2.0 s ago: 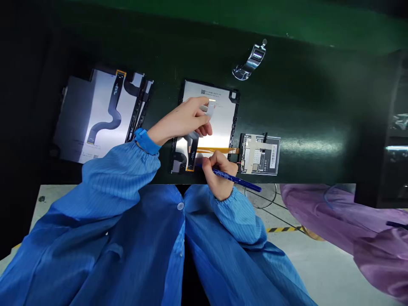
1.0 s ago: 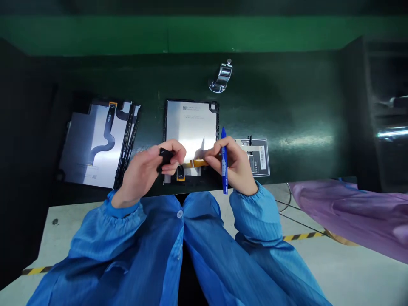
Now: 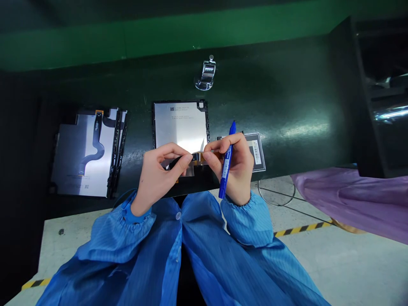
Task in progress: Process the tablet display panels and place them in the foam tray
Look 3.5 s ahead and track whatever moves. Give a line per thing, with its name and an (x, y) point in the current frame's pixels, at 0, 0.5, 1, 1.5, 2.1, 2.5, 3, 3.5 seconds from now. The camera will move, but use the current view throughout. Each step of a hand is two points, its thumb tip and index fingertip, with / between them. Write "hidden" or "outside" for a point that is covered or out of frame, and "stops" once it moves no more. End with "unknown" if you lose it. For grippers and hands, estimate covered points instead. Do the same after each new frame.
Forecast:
left hand: (190, 155)/(191, 163) (191, 151)/(188, 160) (193, 152)/(190, 160) (193, 151)/(190, 160) (194, 152)/(191, 161) (195, 153)/(192, 161) (195, 156)/(192, 162) (200, 159)/(195, 166)
right hand: (201, 154)/(220, 152) (202, 152)/(219, 153) (201, 152)/(219, 153) (202, 151)/(219, 151) (202, 152)/(218, 152) (204, 150)/(220, 152) (200, 155)/(214, 152) (198, 160)/(214, 162)

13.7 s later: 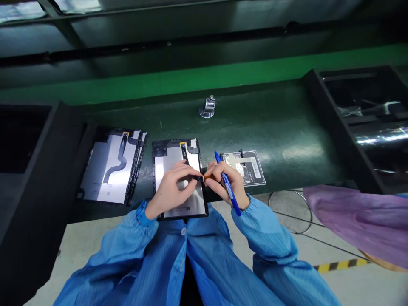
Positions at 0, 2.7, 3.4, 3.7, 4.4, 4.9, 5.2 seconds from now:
blue marker pen: (228, 184) (230, 177) (231, 175) (244, 178) (240, 176) (222, 168) (228, 175)
tablet display panel: (179, 178) outside (3, 139) stops
tablet display panel: (110, 167) (110, 167) (126, 171) (129, 172) (172, 180) (165, 181) (161, 178)
tablet display panel: (138, 162) (138, 162) (138, 162) (151, 152) (204, 165) (186, 155) (179, 153)
orange flex cable: (209, 178) (198, 172) (220, 170) (240, 172) (228, 170) (211, 170) (219, 173)
left hand: (195, 179)/(202, 176) (30, 141)/(23, 131) (117, 158)/(107, 150) (114, 157)/(107, 152) (189, 166)/(198, 163) (164, 214)/(176, 204) (166, 204)/(175, 197)
right hand: (206, 180)/(218, 183) (210, 175)/(204, 159) (217, 169)/(212, 162) (228, 166)/(224, 164) (228, 165)/(222, 161) (212, 160)/(208, 156) (216, 163)/(208, 161)

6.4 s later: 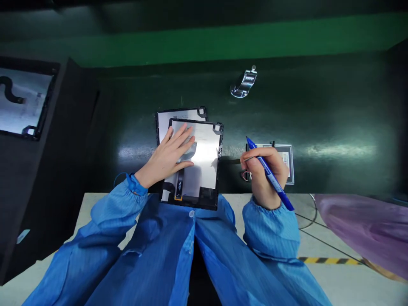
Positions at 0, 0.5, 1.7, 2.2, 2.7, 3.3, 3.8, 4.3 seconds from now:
blue marker pen: (270, 173) (233, 227) (254, 179) (242, 168) (250, 163) (280, 161) (271, 176) (237, 167)
tablet display panel: (193, 163) (192, 166) (192, 166) (192, 166) (192, 166) (192, 166) (192, 166) (174, 162)
orange flex cable: (246, 160) (221, 161) (216, 161) (220, 165) (217, 155) (221, 163) (218, 155) (187, 150)
test board with battery: (271, 164) (271, 164) (271, 164) (271, 164) (271, 164) (271, 164) (259, 164) (230, 156)
left hand: (194, 163)/(199, 137) (193, 161)/(200, 148) (191, 157)/(195, 138) (188, 157)/(194, 150) (189, 153)/(196, 137) (194, 163)/(189, 131) (194, 186)/(200, 161) (197, 196)/(205, 191)
right hand: (246, 157)/(240, 157) (199, 192)/(204, 198) (241, 160)/(232, 154) (216, 167)/(226, 161) (226, 157)/(232, 154) (265, 135)/(253, 135) (256, 166)/(284, 150) (226, 159)/(246, 139)

